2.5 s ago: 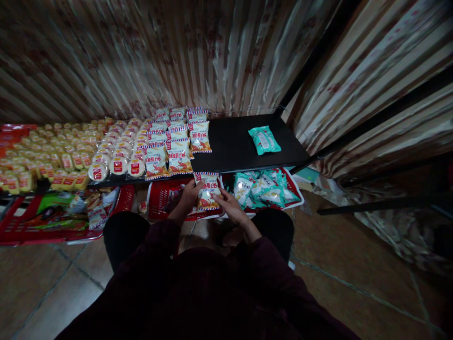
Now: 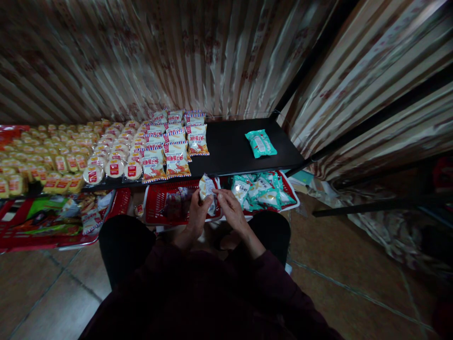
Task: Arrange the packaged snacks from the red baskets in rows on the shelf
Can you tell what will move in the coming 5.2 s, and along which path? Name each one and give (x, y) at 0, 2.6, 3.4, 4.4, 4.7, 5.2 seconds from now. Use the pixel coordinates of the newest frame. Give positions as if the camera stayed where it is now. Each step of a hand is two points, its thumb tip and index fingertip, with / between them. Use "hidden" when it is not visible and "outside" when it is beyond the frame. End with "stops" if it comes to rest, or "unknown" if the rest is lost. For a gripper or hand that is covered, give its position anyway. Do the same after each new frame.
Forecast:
white and orange snack packet with striped edges: (207, 191) (211, 192) (215, 188) (212, 157) (207, 151) (203, 149)
left hand: (212, 196)/(206, 189) (204, 195)/(206, 185) (206, 201)/(207, 189) (205, 173)/(206, 160) (206, 166)/(204, 151) (203, 163)/(201, 149)
right hand: (219, 196)/(213, 192) (211, 202)/(215, 187) (219, 198)/(222, 184) (217, 167)/(218, 158) (213, 157)/(213, 149) (210, 155)/(210, 149)

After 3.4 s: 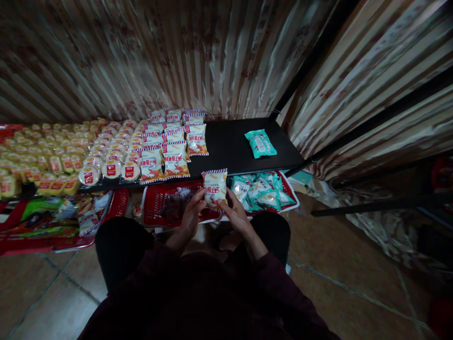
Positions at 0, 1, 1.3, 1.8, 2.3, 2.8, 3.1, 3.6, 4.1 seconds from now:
white and orange snack packet with striped edges: (214, 189) (211, 158) (206, 151) (202, 149) stops
left hand: (205, 203)/(207, 190) (204, 174)/(205, 161) (205, 167)/(203, 152) (202, 163)/(199, 150) (203, 164)/(198, 149) (199, 164)/(194, 152) (201, 168)/(195, 152) (200, 171)/(202, 155) (195, 199)/(200, 191)
right hand: (218, 200)/(222, 185) (216, 167)/(218, 159) (212, 158)/(212, 149) (209, 155)/(209, 149) (208, 154)/(208, 147) (207, 155)/(207, 148) (207, 155)/(209, 147) (209, 157)/(210, 149) (200, 190)/(194, 187)

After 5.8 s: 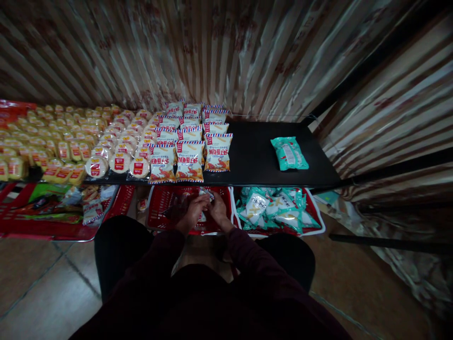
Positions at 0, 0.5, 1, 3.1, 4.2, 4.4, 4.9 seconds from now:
white and orange snack packet with striped edges: (206, 198) (209, 203) (212, 212) (222, 210) (218, 208) (217, 207) (219, 211)
right hand: (208, 201)/(209, 193) (215, 199)/(216, 195) (224, 202)/(222, 205) (233, 218)/(230, 208) (232, 218)/(228, 203) (230, 219)/(226, 205) (235, 208)/(234, 198)

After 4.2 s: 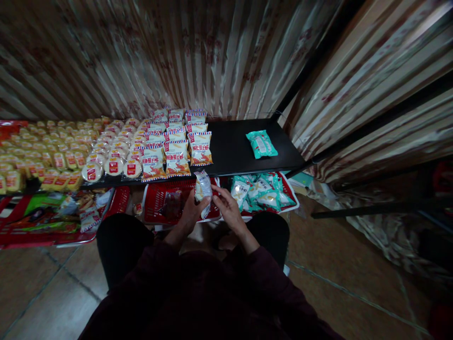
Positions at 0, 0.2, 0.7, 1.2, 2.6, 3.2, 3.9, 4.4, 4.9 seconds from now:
white and orange snack packet with striped edges: (203, 192) (202, 192) (205, 195) (207, 196) (208, 196) (210, 195) (211, 194) (212, 192) (211, 180)
left hand: (211, 197)/(204, 189) (211, 199)/(203, 189) (203, 198)/(203, 191) (205, 198)/(206, 194) (208, 200)/(209, 194) (205, 202)/(204, 193) (206, 206)/(207, 192) (205, 205)/(207, 193) (204, 194)/(205, 183)
right hand: (214, 197)/(211, 187) (212, 198)/(209, 188) (217, 190)/(217, 184) (215, 190)/(213, 191) (220, 194)/(214, 188) (219, 194)/(209, 194) (213, 200)/(211, 189) (218, 196)/(214, 188) (216, 188)/(218, 173)

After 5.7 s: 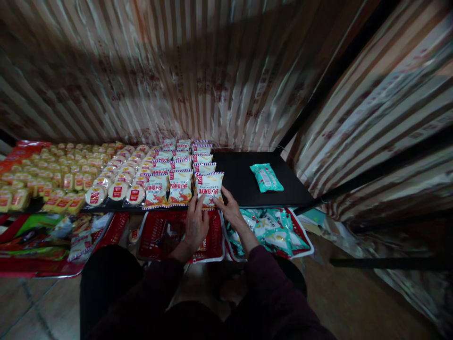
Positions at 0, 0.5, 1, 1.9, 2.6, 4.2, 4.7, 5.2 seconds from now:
left hand: (204, 211)/(204, 195) (203, 207)/(205, 191) (203, 209)/(205, 192) (204, 209)/(206, 191) (203, 209)/(206, 192) (211, 202)/(213, 189) stops
right hand: (214, 199)/(219, 185) (213, 194)/(217, 181) (210, 192)/(219, 178) (212, 185)/(213, 179) (211, 184)/(213, 178) (223, 157)/(221, 155) unknown

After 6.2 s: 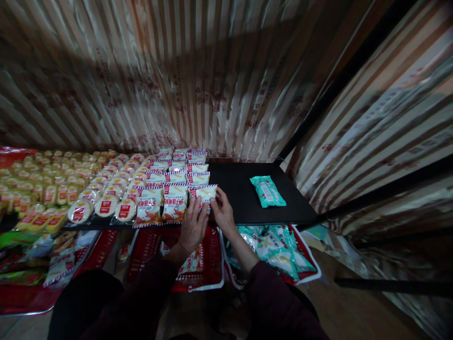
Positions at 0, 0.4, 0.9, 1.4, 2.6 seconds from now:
left hand: (204, 218)/(207, 204) (200, 218)/(207, 205) (198, 217)/(203, 204) (195, 218)/(197, 202) (196, 218)/(193, 202)
right hand: (211, 199)/(214, 187) (209, 208)/(216, 195) (208, 213)/(210, 202) (200, 210)/(210, 194) (198, 206)/(210, 190)

